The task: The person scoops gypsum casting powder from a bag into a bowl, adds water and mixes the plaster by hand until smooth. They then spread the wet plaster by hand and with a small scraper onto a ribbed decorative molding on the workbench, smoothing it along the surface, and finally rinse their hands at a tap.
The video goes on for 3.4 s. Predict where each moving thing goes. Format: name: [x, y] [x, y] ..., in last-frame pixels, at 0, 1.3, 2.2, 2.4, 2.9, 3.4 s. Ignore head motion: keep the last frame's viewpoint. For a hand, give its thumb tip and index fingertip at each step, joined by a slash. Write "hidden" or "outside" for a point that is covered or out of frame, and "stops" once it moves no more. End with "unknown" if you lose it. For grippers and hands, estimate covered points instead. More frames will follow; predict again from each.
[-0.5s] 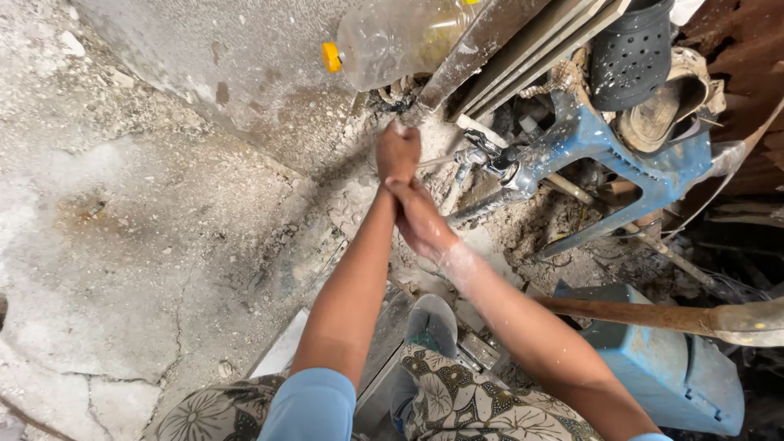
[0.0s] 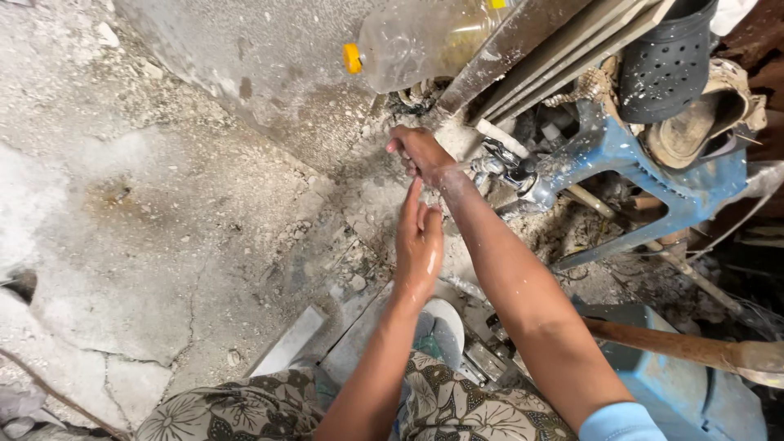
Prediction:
left hand: [436, 211]/[418, 180] [447, 212]/[430, 188] [459, 146]/[457, 158] [452, 154]/[451, 158] [428, 197]/[400, 186] [468, 189]/[423, 173]
right hand: [392, 132]/[394, 147] [392, 133]/[395, 156] [428, 175]/[437, 168] [409, 192]/[427, 175] [376, 134]/[382, 150] [397, 120]/[395, 145]

